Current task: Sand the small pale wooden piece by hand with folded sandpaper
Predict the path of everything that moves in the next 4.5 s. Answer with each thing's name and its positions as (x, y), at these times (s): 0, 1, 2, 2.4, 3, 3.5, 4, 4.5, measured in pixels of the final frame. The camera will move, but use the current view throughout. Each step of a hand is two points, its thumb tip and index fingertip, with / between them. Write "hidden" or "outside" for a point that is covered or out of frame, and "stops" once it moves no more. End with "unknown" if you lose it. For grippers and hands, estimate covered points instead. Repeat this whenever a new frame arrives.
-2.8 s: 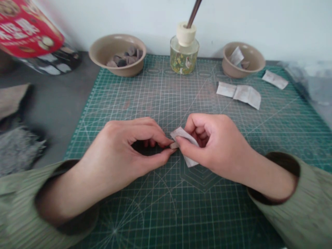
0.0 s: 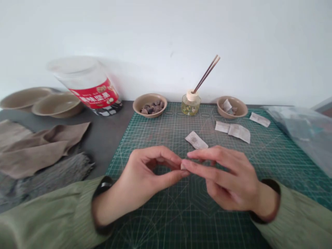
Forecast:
small pale wooden piece: (184, 167) (191, 186) (188, 184) (189, 184) (188, 183) (189, 182) (190, 180) (187, 173)
left hand: (191, 173)/(181, 169) (196, 193)/(190, 186) (194, 192)/(188, 183) (194, 191)/(188, 184) (195, 192)/(191, 183) (194, 191)/(194, 181) (188, 184)/(198, 180) (180, 175)/(191, 174)
right hand: (208, 177)/(184, 170) (191, 188)/(188, 183) unknown

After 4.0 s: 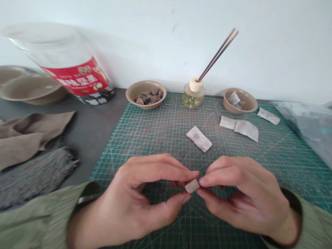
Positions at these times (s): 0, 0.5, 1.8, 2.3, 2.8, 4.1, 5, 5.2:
small pale wooden piece: (192, 186) (188, 176) (185, 171) stops
folded pale sandpaper piece: (199, 139) (199, 139) (204, 150) (196, 173) (196, 176) (195, 178) stops
left hand: (190, 190)/(203, 188) (180, 177)/(193, 177) (181, 173)/(186, 175) (181, 174)/(183, 174) (181, 174)/(182, 174) (180, 174)/(179, 177) stops
right hand: (197, 185)/(202, 195) (211, 154)/(207, 152) (193, 150)/(199, 142) (186, 170)/(196, 174) (185, 170)/(198, 176) (183, 170)/(197, 177) stops

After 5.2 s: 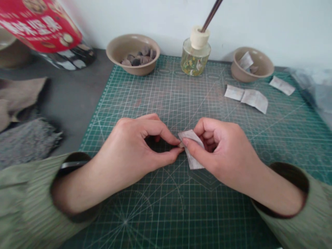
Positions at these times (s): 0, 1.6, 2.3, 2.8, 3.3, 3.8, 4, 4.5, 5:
folded pale sandpaper piece: (193, 149) (195, 153) (193, 153) (196, 151) (195, 155) (196, 153) (194, 154) (200, 150) (197, 131)
left hand: (178, 147)/(177, 150) (181, 148)/(175, 148) (180, 145)/(173, 148) (183, 146)/(179, 150) (181, 145)/(175, 150) (181, 145)/(176, 150) (180, 146)/(176, 150) (180, 148)/(178, 150) (180, 134)/(190, 133)
right hand: (182, 143)/(195, 150) (183, 144)/(202, 155) (182, 148)/(200, 157) (183, 143)/(202, 153) (182, 148)/(200, 155) (182, 145)/(199, 153) (183, 147)/(199, 154) (191, 143)/(202, 150) (224, 112)/(215, 99)

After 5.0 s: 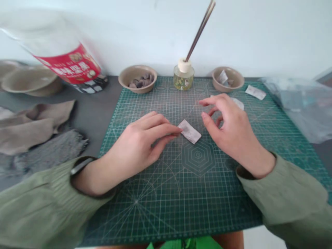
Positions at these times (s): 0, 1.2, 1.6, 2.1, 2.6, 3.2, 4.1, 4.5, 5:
small pale wooden piece: hidden (172, 127) (178, 145) (177, 152) (181, 153) (177, 152) (176, 149) (177, 149) (179, 147)
left hand: (173, 133)/(181, 133) (181, 138)/(167, 134) (178, 147)/(175, 147) (180, 155)/(177, 154) (181, 163)/(178, 154) (184, 159)/(179, 149) (184, 160)/(176, 148) (186, 163)/(176, 148) (184, 152)/(181, 145)
right hand: (205, 116)/(198, 107) (196, 138)/(176, 144) (206, 144)/(180, 142) (178, 158)/(177, 152) (186, 157)/(185, 156) (181, 153)/(183, 152) (199, 142)/(188, 151) (187, 148)/(181, 147) (181, 148)/(183, 146)

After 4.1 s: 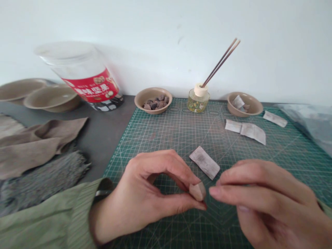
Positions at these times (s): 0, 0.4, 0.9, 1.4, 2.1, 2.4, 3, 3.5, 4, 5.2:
small pale wooden piece: (198, 192) (198, 190) (201, 189) (201, 190) (202, 191) stops
left hand: (207, 209)/(201, 193) (209, 212)/(198, 191) (207, 197)/(207, 191) (208, 198)/(204, 191) (204, 197)/(205, 193) (207, 199)/(207, 195) (203, 197)/(207, 195) (202, 195)/(205, 199) (203, 196)/(204, 199) (205, 197)/(207, 198)
right hand: (230, 186)/(215, 199) (208, 188)/(205, 190) (204, 189)/(208, 190) (217, 219)/(206, 203) outside/(216, 207) unknown

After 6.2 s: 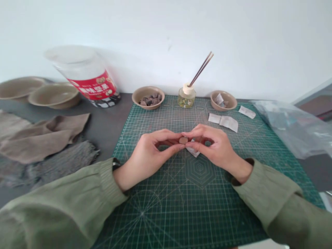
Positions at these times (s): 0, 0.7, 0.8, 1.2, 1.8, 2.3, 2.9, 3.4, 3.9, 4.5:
small pale wooden piece: (183, 140) (199, 134) (201, 138) (207, 123) (199, 132) (197, 136) (205, 130) (197, 138) (200, 130) (197, 132)
folded pale sandpaper piece: (193, 149) (193, 149) (193, 149) (191, 145) (186, 139) (186, 141) (185, 138) (184, 131) (184, 133) (187, 140)
left hand: (187, 145)/(186, 140) (206, 144)/(200, 129) (203, 147)/(201, 132) (192, 147)/(197, 137) (183, 133)/(182, 135) (182, 136)/(183, 137) (181, 132)/(181, 131) (188, 137)/(185, 126) (186, 131)/(181, 131) (179, 156)/(191, 149)
right hand: (183, 145)/(181, 138) (198, 141)/(201, 135) (200, 146)/(204, 140) (207, 129)/(205, 123) (197, 135)/(195, 131) (195, 139)/(194, 135) (203, 133)/(200, 128) (196, 140)/(193, 136) (199, 132)/(196, 128) (194, 137)/(192, 136)

